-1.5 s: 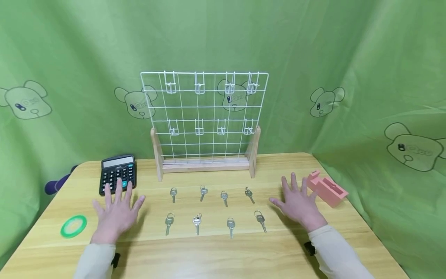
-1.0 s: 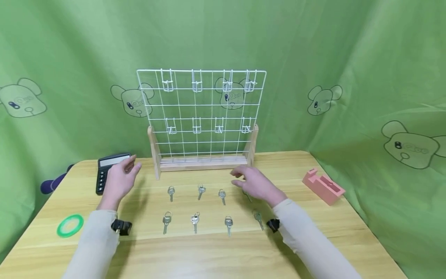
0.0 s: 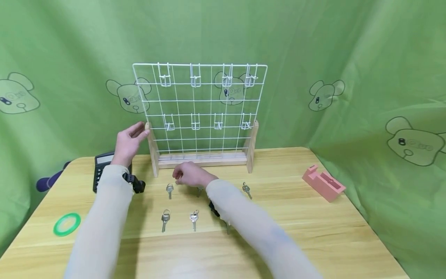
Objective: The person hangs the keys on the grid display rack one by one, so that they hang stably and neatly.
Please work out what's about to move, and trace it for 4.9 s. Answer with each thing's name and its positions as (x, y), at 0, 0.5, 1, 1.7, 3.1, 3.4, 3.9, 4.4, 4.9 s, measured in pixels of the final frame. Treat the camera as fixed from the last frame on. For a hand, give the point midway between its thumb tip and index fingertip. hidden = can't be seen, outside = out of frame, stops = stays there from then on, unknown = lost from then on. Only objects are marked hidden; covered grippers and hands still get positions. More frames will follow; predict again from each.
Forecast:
metal key with ring: (170, 191) (169, 190) (169, 191) (170, 191) (170, 158) (169, 149) (167, 132) (169, 111) (164, 99)
right hand: (187, 180) (181, 183) (181, 185) (183, 182) (180, 151) (180, 141) (180, 123) (180, 101) (177, 88)

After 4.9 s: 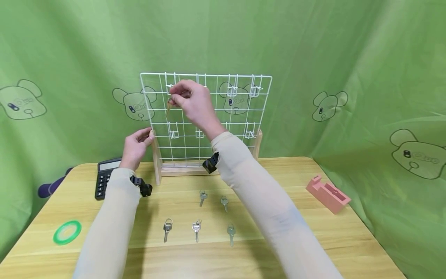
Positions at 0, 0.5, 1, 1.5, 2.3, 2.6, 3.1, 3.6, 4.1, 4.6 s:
metal key with ring: (169, 106) (170, 98) stops
right hand: (183, 96) (184, 87) (185, 90) (192, 106) (211, 159) (213, 170) (215, 183) (213, 189) stops

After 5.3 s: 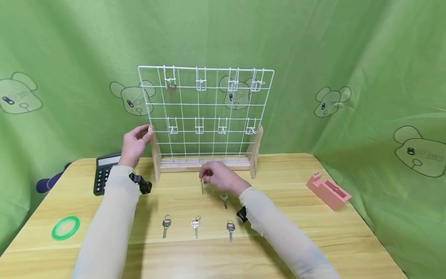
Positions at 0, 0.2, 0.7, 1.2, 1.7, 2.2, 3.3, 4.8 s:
metal key with ring: (202, 184) (201, 184) (203, 173) (204, 162) (204, 151) (200, 137) (200, 110) (199, 93)
right hand: (212, 179) (212, 176) (215, 166) (216, 154) (217, 144) (214, 128) (215, 100) (215, 85)

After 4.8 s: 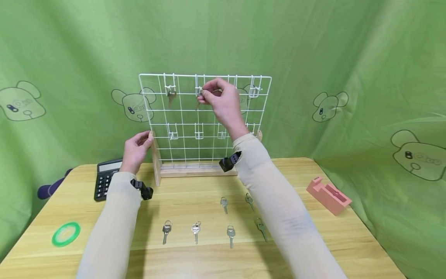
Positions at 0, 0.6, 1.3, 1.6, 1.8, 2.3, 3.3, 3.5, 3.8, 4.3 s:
right hand: (214, 91) (218, 108) (232, 142) (237, 158) (239, 167) (237, 185) (233, 198) stops

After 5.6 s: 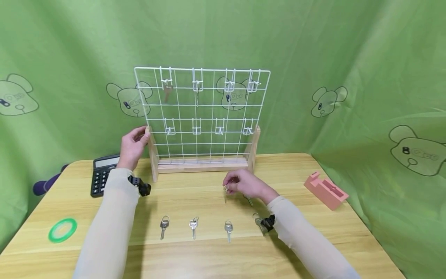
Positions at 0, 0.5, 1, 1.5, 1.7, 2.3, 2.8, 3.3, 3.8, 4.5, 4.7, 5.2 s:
metal key with ring: (225, 193) (226, 187) (226, 180) (227, 168) (227, 164) (227, 152) (229, 136) (231, 122) (231, 110) (230, 100) stops
right hand: (236, 186) (238, 180) (239, 172) (240, 160) (240, 154) (241, 143) (243, 126) (247, 112) (248, 102) (247, 89) stops

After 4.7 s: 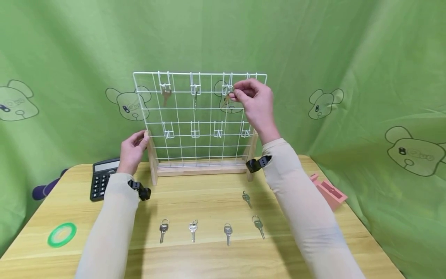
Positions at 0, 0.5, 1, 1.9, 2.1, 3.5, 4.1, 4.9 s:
right hand: (245, 90) (245, 91) (245, 90) (250, 113) (251, 128) (258, 188) (256, 193) (258, 190)

